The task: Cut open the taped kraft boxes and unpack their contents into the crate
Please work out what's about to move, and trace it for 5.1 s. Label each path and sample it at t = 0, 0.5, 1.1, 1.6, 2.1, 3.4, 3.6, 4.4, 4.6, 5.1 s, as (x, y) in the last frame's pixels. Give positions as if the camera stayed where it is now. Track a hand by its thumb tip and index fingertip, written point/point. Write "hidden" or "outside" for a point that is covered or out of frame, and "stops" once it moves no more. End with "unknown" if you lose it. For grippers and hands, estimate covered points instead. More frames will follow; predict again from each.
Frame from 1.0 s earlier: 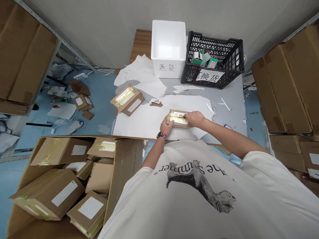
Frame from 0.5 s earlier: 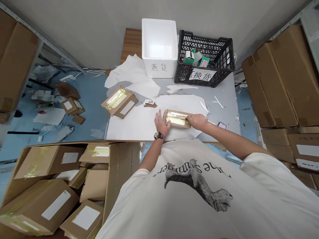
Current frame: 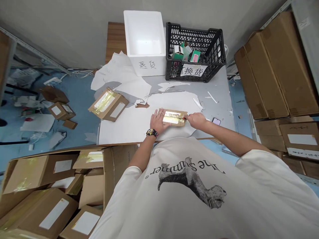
red and black utility knife: (186, 118) (192, 120) (195, 121) (201, 123) (187, 113) (192, 118) (192, 127) (188, 125) (188, 125) (187, 121)
right hand: (192, 120)/(187, 119) (198, 122)/(194, 121) (201, 123)/(196, 122) (204, 125)/(202, 123) (185, 117)/(185, 111) (190, 120)/(189, 114) (193, 130)/(191, 123) (189, 129)/(189, 122) (189, 128)/(189, 121) (189, 126)/(188, 119)

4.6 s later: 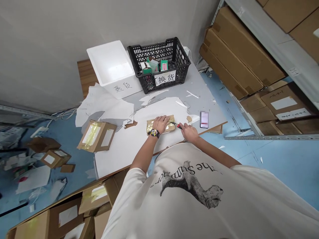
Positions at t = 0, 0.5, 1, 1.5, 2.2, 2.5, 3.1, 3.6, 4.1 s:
small flat kraft box with yellow tape: (161, 125) (161, 125) (161, 126) (161, 126) (161, 126) (161, 126) (161, 125) (162, 126) (174, 123)
red and black utility knife: (180, 127) (177, 124) (186, 117) (173, 116) (183, 125) (182, 126) (185, 119) (141, 138) (156, 138)
left hand: (169, 122)/(171, 118) (168, 123)/(170, 118) (168, 123)/(169, 118) (169, 129)/(169, 125) (171, 130)/(170, 125) (171, 129)/(170, 125) (173, 126)/(171, 121) (140, 133)/(138, 133) (156, 133)/(154, 131)
right hand: (182, 130)/(180, 123) (181, 128)/(178, 122) (187, 119)/(185, 115) (171, 121)/(170, 114) (181, 129)/(184, 130) (179, 130)/(185, 131) (183, 121)/(181, 117) (168, 128)/(163, 123) (168, 135)/(165, 126)

